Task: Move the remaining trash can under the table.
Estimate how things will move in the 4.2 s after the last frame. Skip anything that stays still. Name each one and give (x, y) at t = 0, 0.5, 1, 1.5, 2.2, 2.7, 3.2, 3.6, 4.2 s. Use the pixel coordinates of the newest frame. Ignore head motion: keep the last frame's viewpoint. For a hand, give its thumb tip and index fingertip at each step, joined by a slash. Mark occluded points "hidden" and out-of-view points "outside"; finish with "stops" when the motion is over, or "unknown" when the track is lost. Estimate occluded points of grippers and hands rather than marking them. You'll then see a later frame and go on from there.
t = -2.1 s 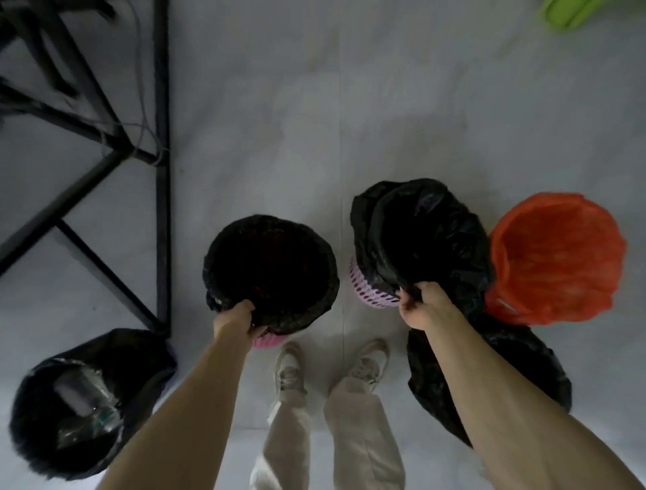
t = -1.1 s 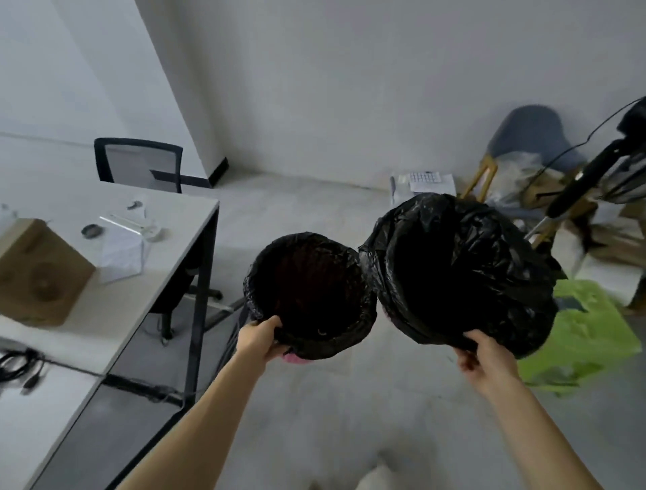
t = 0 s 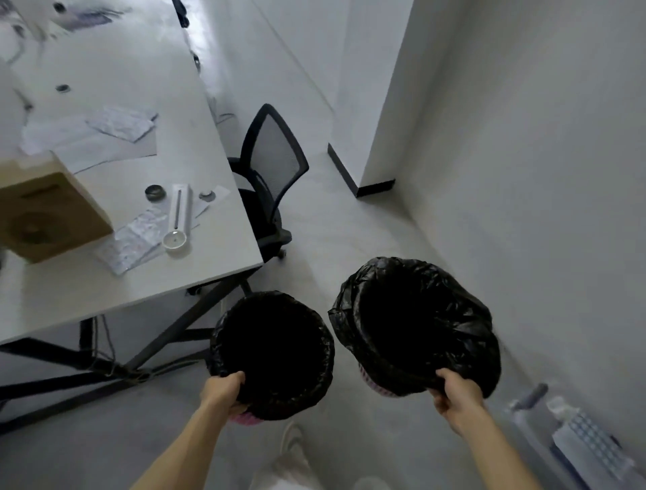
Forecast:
pink trash can with black liner: (272, 356) (282, 355) (295, 399) (281, 391) (280, 391) (306, 313) (376, 198) (389, 139) (344, 73)
lilac trash can with black liner: (414, 326) (387, 286) (345, 292) (301, 305) (296, 308) (300, 317) (304, 326) (304, 326) hidden
left hand: (244, 380)/(237, 389) (281, 385)/(276, 393) (306, 427)/(300, 440) (294, 417)/(293, 421) (290, 418)/(289, 422) (296, 345)/(296, 349) (351, 219)/(350, 216) (365, 154)/(364, 153) (319, 80)/(312, 85)
right hand: (437, 377)/(442, 379) (423, 293)/(424, 295) (376, 289)/(377, 293) (325, 316)/(323, 314) (305, 331)/(309, 332) (332, 278)/(339, 269) (409, 196)/(414, 187) (418, 150)/(420, 142) (373, 81)/(373, 77)

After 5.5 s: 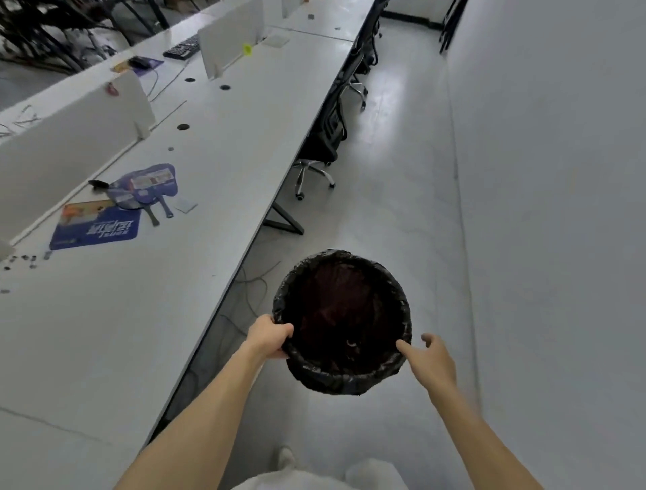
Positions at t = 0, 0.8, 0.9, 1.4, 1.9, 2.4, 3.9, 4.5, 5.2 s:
pink trash can with black liner: (342, 321) (369, 178) (366, 181) (347, 182) (323, 208) (324, 195) hidden hidden hidden
left hand: (288, 336)/(288, 331) (335, 182)/(331, 184) (327, 171)/(323, 176) (310, 141)/(301, 127) (300, 148)/(297, 134) (303, 154)/(298, 134) outside unknown
right hand: (398, 342)/(422, 337) (400, 189)/(402, 185) (398, 182)/(399, 179) (370, 178)/(370, 175) (339, 208)/(346, 207) (333, 206)/(334, 210) outside unknown

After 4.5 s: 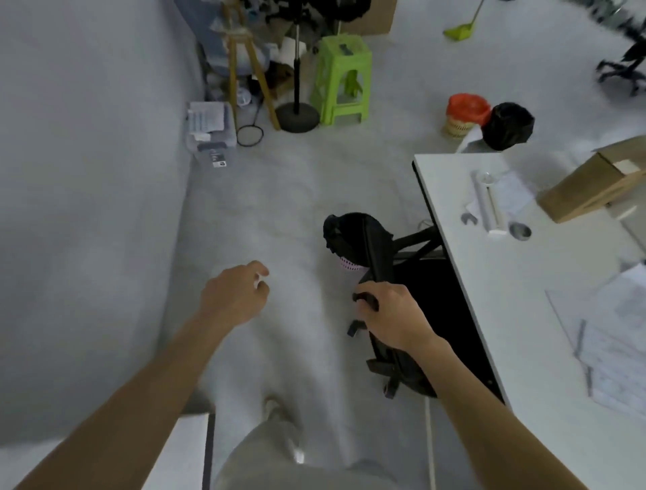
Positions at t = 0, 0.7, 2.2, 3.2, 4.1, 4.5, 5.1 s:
yellow trash can with orange liner: (466, 114) (466, 114) (466, 114) (466, 114) (472, 104) (522, 49) (602, 38)
trash can covered by black liner: (508, 125) (508, 125) (508, 125) (508, 125) (511, 117) (564, 74) (575, 26)
left hand: (261, 281)/(265, 272) (298, 79)/(303, 75) outside/(465, 2) (491, 52)/(486, 57) (466, 92)/(461, 95) (519, 35)/(513, 39) (590, 7)/(590, 12)
right hand: (366, 302)/(360, 299) (360, 102)/(359, 101) (488, 5)/(489, 12) (532, 53)/(534, 62) (506, 115)/(507, 119) (554, 67)/(554, 75) (542, 18)/(542, 26)

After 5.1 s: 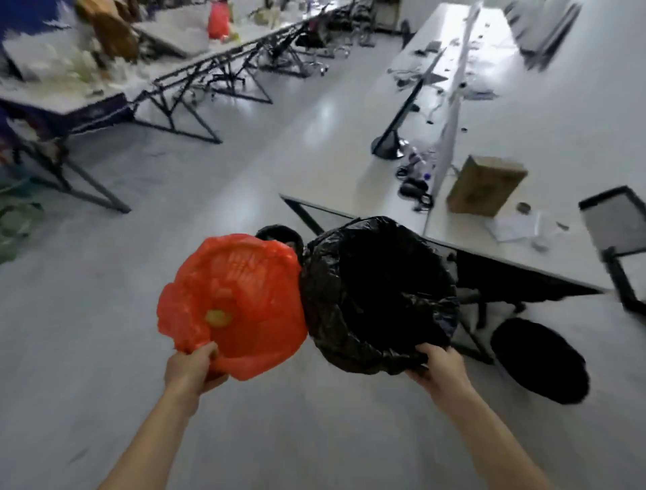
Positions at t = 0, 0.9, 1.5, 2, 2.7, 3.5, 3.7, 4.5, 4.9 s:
yellow trash can with orange liner: (234, 305) outside outside outside outside (623, 77) (615, 72) (596, 71) (585, 62)
trash can covered by black liner: (378, 295) outside outside outside outside outside outside outside (629, 41)
left hand: (218, 350)/(213, 349) outside outside outside outside (637, 69)/(628, 74) (627, 62)/(620, 65) (600, 54)/(595, 57) (588, 48)/(583, 50)
right hand: (417, 349)/(417, 341) outside outside outside outside outside outside outside (632, 48)/(632, 49)

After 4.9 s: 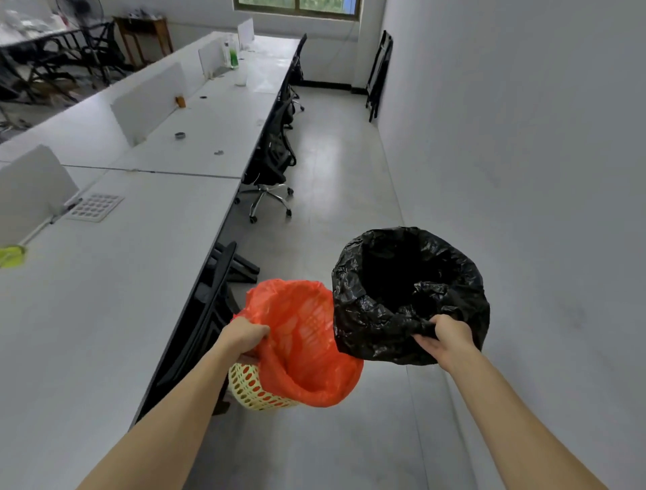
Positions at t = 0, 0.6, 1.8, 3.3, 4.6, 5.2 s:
yellow trash can with orange liner: (296, 345) (314, 202) (330, 111) (313, 140) (327, 93) (350, 55)
trash can covered by black liner: (411, 295) (383, 176) (367, 94) (303, 133) (277, 219) (277, 219)
left hand: (268, 329)/(262, 329) (296, 194)/(290, 198) (320, 106)/(316, 110) (312, 141)/(312, 141) (325, 94)/(325, 96) (342, 54)/(340, 55)
right hand: (429, 326)/(429, 319) (394, 188)/(393, 187) (375, 99)/(373, 100) (314, 131)/(314, 134) (335, 90)/(335, 94) (359, 60)/(363, 63)

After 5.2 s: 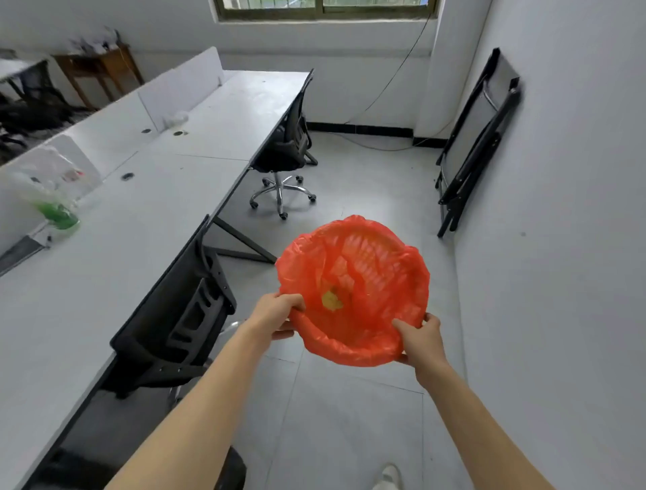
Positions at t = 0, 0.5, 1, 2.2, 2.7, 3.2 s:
yellow trash can with orange liner: (353, 291) (378, 182) (371, 116) (365, 57) (346, 63) (334, 94)
left hand: (304, 307)/(303, 304) (345, 188)/(340, 193) (340, 119)/(339, 124) (347, 58)/(346, 65) (325, 59)/(326, 62) (308, 76)/(299, 72)
right hand: (393, 319)/(414, 312) (416, 207)/(416, 203) (399, 127)/(400, 125) (383, 60)/(383, 65) (362, 57)/(364, 62) (343, 88)/(346, 90)

